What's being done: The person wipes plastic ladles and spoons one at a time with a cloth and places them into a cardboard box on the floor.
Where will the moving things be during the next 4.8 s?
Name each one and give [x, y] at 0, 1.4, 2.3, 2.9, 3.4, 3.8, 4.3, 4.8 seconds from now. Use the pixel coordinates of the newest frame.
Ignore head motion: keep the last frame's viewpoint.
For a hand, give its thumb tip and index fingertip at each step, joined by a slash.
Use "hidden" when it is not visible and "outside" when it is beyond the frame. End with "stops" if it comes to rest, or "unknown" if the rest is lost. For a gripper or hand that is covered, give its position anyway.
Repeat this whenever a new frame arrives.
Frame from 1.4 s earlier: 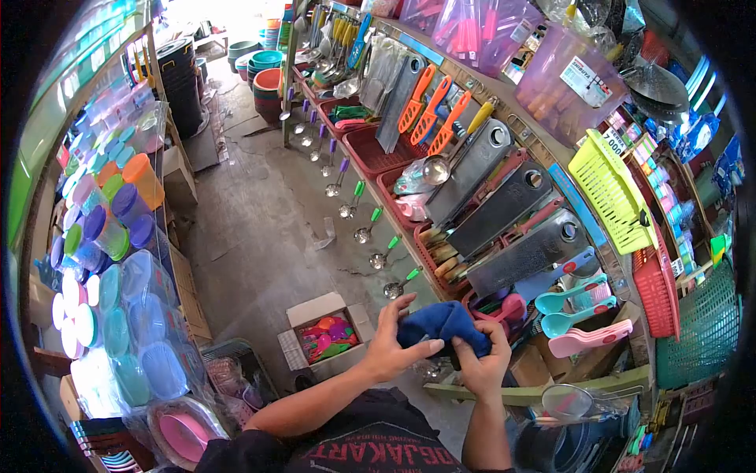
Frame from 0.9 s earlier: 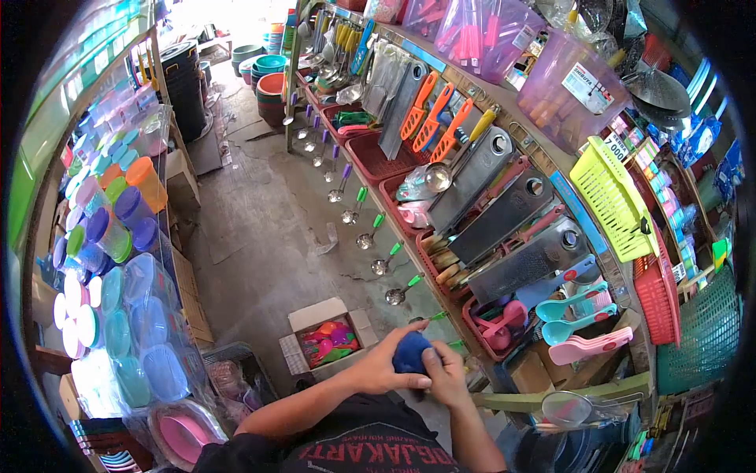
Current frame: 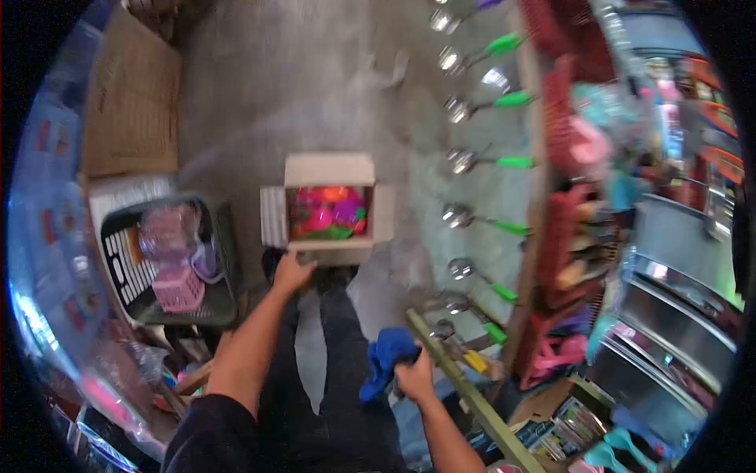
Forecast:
blue cloth: [387, 358] [359, 311] [384, 304] [518, 417] outside hidden hidden hidden
pink plastic ladle: hidden [323, 232] [353, 217] [540, 405] hidden hidden hidden hidden
left hand: [315, 266]/[302, 253] [325, 259]/[317, 239] [349, 228]/[338, 210] [518, 434]/[499, 415] unknown
right hand: [398, 362]/[405, 345] [364, 317]/[366, 304] [386, 314]/[392, 297] [502, 435]/[522, 416] unknown

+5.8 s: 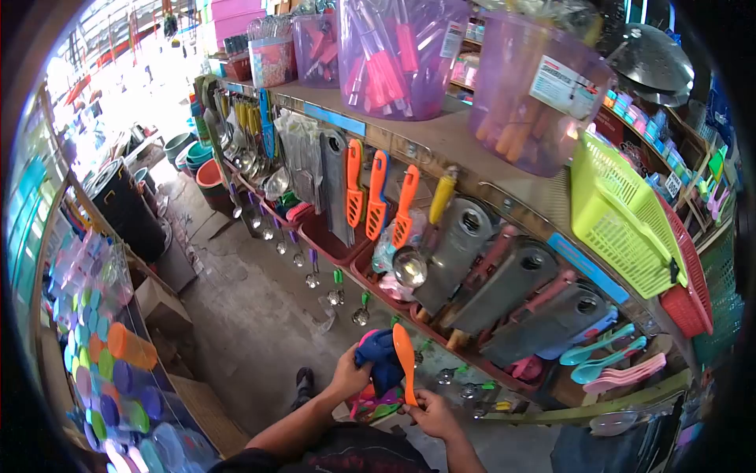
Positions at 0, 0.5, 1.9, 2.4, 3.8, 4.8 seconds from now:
blue cloth: [382, 359] [325, 308] [288, 259] [302, 302] [284, 278] [269, 296]
pink plastic ladle: [367, 338] hidden hidden [294, 297] [320, 276] [320, 270]
orange plastic spoon: [405, 358] [340, 301] [346, 240] [346, 249] stops
left hand: [373, 362]/[374, 348] [314, 312]/[318, 309] [276, 255]/[276, 257] [281, 285]/[295, 285] [302, 260]/[316, 256] [309, 253]/[314, 272]
right hand: [404, 407]/[404, 397] [315, 334]/[324, 334] [326, 249]/[337, 251] [300, 303]/[309, 308] [274, 271]/[296, 272] [278, 280]/[282, 285]

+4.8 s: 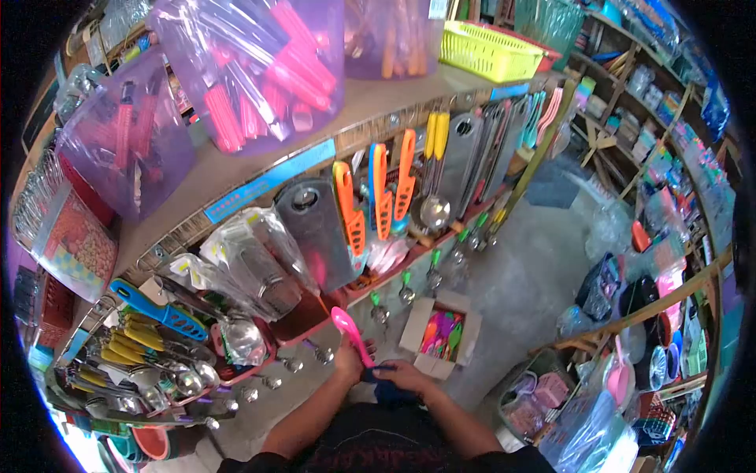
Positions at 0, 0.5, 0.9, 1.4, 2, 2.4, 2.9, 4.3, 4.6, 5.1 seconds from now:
blue cloth: [387, 385] [363, 341] [356, 338] [427, 391] [425, 386] [422, 391] [462, 354] [397, 398] [391, 383] [384, 373]
pink plastic ladle: [348, 330] [309, 297] stops
green plastic ladle: [455, 336] [455, 336] [455, 336] [455, 336] [451, 338] [446, 333] [447, 364] [370, 347] [344, 340] [348, 334]
left hand: [341, 330]/[359, 332] [298, 356]/[303, 356] [309, 365]/[313, 365] [406, 361]/[402, 359] [447, 345]/[438, 345] [440, 337]/[438, 339] [452, 358]/[451, 350] [373, 342]/[370, 337] [343, 335]/[352, 333] [343, 330]/[361, 338]
right hand: [373, 371]/[371, 372] [319, 323]/[327, 323] [317, 324]/[326, 319] [428, 381]/[434, 386] [424, 384]/[428, 390] [420, 389]/[425, 393] [457, 356]/[465, 357] [390, 365]/[396, 364] [399, 374]/[399, 371] [394, 386]/[389, 376]

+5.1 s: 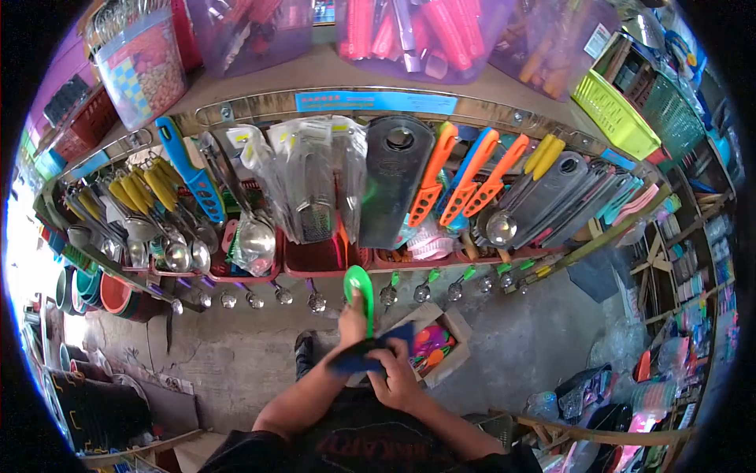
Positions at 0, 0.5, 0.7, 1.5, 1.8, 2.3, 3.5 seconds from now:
blue cloth: [372, 351] [401, 352] [384, 386] [398, 397] [383, 356] [391, 350] [435, 384]
green plastic ladle: [360, 294] [404, 340] [398, 328] [424, 356] [411, 328] [331, 254] [384, 268]
left hand: [356, 289]/[367, 306] [386, 313]/[399, 314] [384, 308]/[390, 317] [387, 340]/[391, 344] [388, 337]/[381, 337] [324, 251]/[320, 252] [437, 392]/[432, 387]
right hand: [374, 368]/[375, 356] [383, 370]/[395, 346] [387, 394]/[391, 372] [391, 383]/[396, 375] [379, 366]/[383, 364] [391, 359]/[394, 365] [428, 388]/[431, 383]

